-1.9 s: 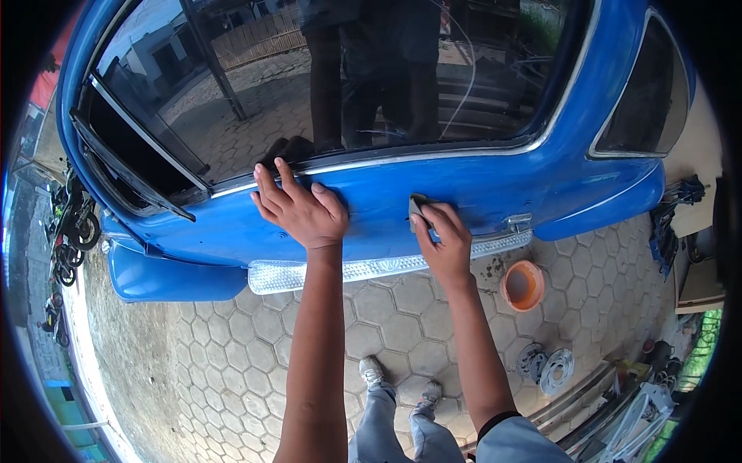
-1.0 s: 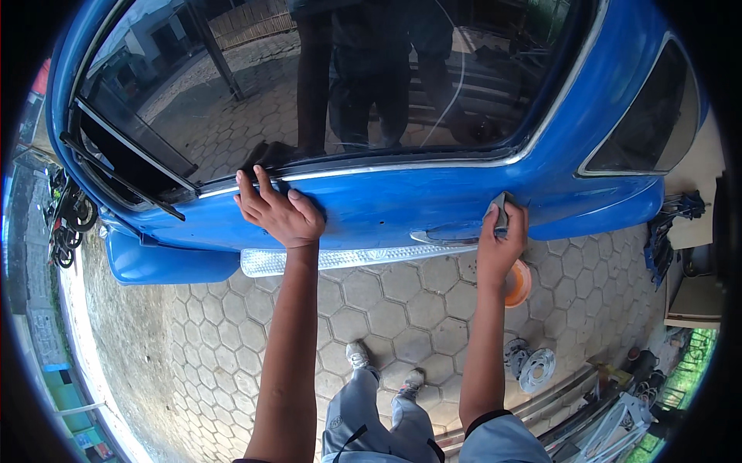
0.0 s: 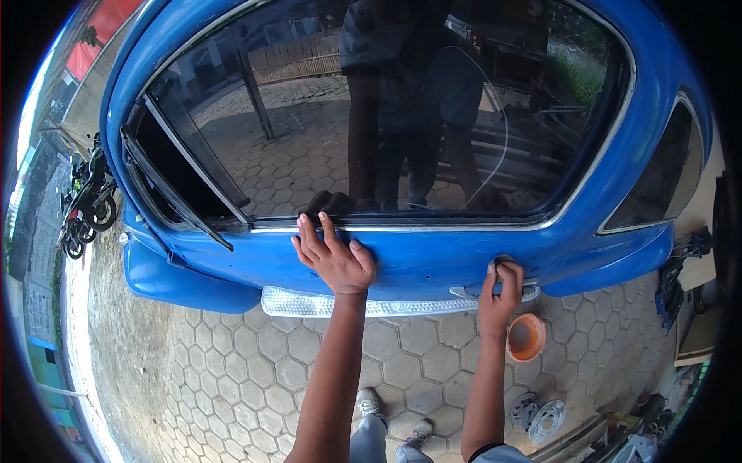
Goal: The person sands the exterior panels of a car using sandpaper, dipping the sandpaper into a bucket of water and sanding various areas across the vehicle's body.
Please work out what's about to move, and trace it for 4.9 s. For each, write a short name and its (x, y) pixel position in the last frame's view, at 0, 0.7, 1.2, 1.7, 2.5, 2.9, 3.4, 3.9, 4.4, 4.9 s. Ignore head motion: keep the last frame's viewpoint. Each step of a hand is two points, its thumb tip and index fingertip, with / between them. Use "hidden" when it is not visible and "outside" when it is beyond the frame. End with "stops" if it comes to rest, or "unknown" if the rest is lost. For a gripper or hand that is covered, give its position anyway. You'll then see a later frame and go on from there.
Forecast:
grey sandpaper sheet: (502, 265) (548, 242) (512, 238) (460, 243) (540, 244) (437, 239) (414, 249) (448, 242) (522, 284) (457, 400)
right hand: (494, 271)/(496, 266) (545, 245)/(549, 237) (510, 253)/(510, 240) (463, 269)/(458, 249) (520, 258)/(525, 240) (433, 265)/(428, 236) (410, 274)/(404, 244) (436, 267)/(436, 237) (513, 312)/(517, 287) (455, 410)/(456, 409)

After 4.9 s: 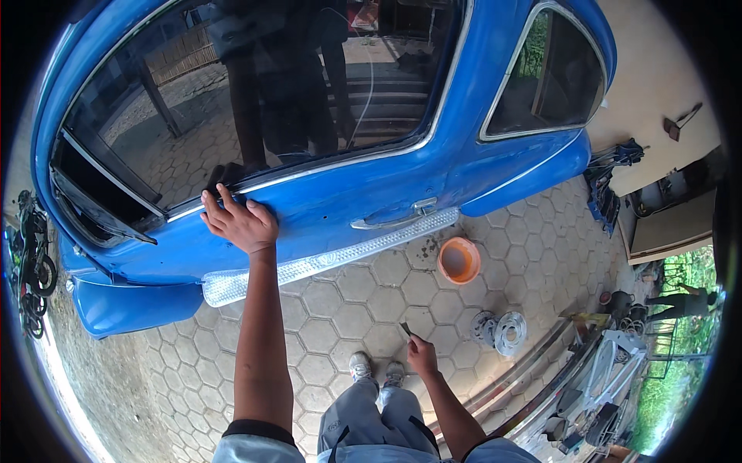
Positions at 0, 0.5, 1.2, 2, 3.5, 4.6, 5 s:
grey sandpaper sheet: (407, 331) (467, 368) (492, 314) (483, 228) (478, 197) (472, 195) (469, 200)
left hand: (250, 199)/(219, 184) (250, 212)/(228, 190) (483, 316)/(481, 313) (441, 246)/(443, 227) (394, 220)/(394, 221) (410, 218)/(386, 198) (396, 299)/(380, 279)
right hand: (409, 341)/(409, 340) (469, 375)/(463, 379) (499, 317)/(503, 326) (483, 227)/(485, 228) (478, 191)/(479, 192) (471, 192)/(473, 191) (471, 195)/(473, 193)

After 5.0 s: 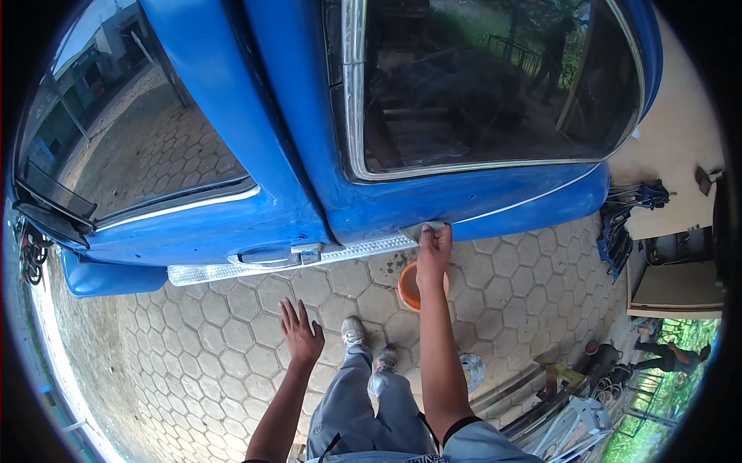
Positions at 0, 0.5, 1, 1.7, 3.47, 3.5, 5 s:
grey sandpaper sheet: (422, 231) (386, 227) (383, 239) (398, 233) (455, 223) (450, 224) (497, 200)
left hand: (312, 324)/(299, 299) (313, 339)/(309, 334) (331, 364)/(331, 361) (329, 374)/(328, 372) (329, 339)/(326, 337) (329, 339)/(326, 338) (354, 357)/(350, 355)
right hand: (426, 226)/(430, 223) (388, 223)/(397, 236) (385, 233)/(392, 238) (401, 222)/(407, 226) (467, 217)/(470, 213) (450, 221)/(452, 217) (497, 204)/(499, 196)

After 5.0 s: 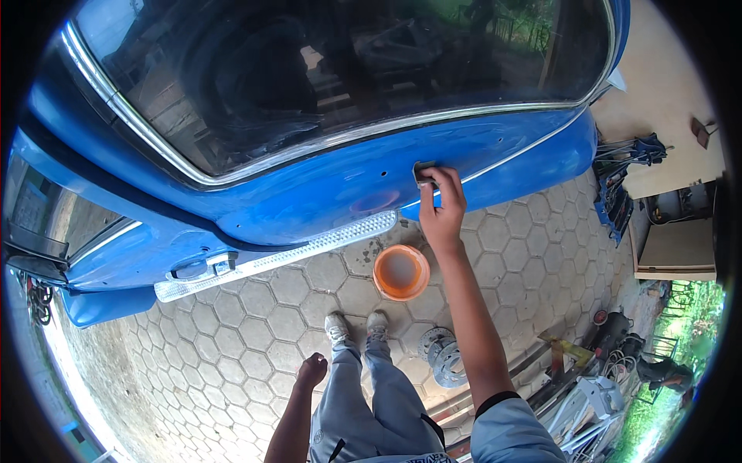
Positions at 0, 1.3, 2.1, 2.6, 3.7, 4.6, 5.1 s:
grey sandpaper sheet: (424, 175) (377, 208) (391, 211) (432, 290) (399, 262) (405, 268) (399, 265)
left hand: (324, 360)/(322, 357) (322, 362)/(319, 360) (340, 347)/(336, 345) (341, 347)/(339, 344) (396, 265)/(397, 254) (402, 269)/(405, 262) (391, 267)/(396, 262)
right hand: (425, 179)/(426, 169) (362, 209)/(370, 206) (388, 215)/(390, 206) (431, 292)/(435, 289) (396, 261)/(393, 256) (406, 271)/(407, 269) (401, 272)/(400, 262)

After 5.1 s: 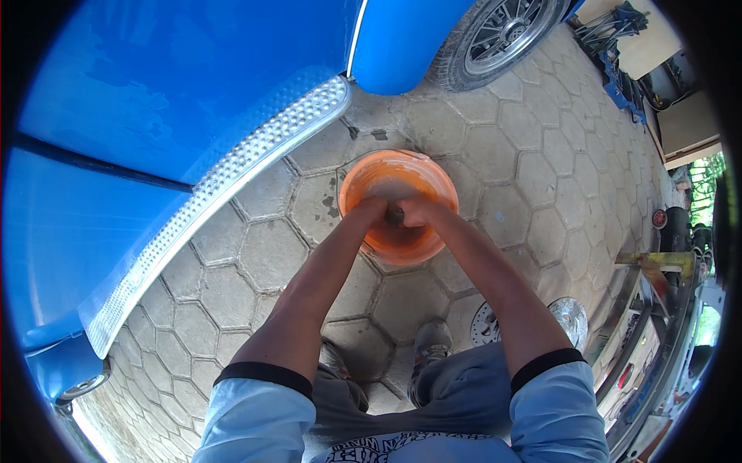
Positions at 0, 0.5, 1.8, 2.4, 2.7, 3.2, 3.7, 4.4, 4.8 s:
grey sandpaper sheet: (394, 214) (398, 215) (405, 148) (398, 184) (405, 220) (405, 199) (351, 83) hidden hidden
left hand: (382, 220)/(389, 211) (392, 220)/(395, 201) (395, 139)/(393, 125) (380, 183)/(383, 174) (401, 203)/(405, 197) (393, 191)/(391, 183) (308, 77)/(299, 68) unknown
right hand: (400, 223)/(394, 208) (394, 226)/(394, 215) (407, 159)/(417, 161) (408, 194)/(409, 187) (413, 216)/(410, 209) (412, 210)/(417, 203) (361, 86)/(374, 86) unknown

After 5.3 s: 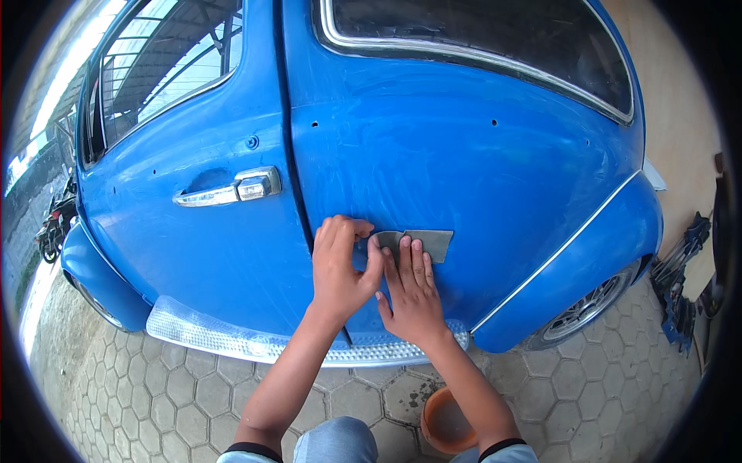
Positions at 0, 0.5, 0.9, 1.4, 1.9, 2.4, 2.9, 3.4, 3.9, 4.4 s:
grey sandpaper sheet: (412, 245) (401, 232) (374, 185) (365, 152) (356, 167) (347, 164) (363, 179) (354, 161) (351, 140) (362, 149)
left hand: (368, 241)/(368, 233) (340, 225)/(324, 199) (350, 227)/(332, 197) (351, 228)/(323, 191) (223, 163)/(211, 151) (218, 209)/(215, 202) (232, 219)/(231, 219) (241, 219)/(243, 225) (243, 216)/(242, 221) (247, 215)/(247, 222)
right hand: (382, 292)/(386, 249) (387, 278)/(376, 238) (360, 239)/(348, 193) (359, 214)/(335, 159) (352, 228)/(323, 170) (358, 220)/(359, 143) (342, 244)/(327, 170) (357, 217)/(384, 136) (291, 189)/(346, 125) (371, 203)/(357, 134)

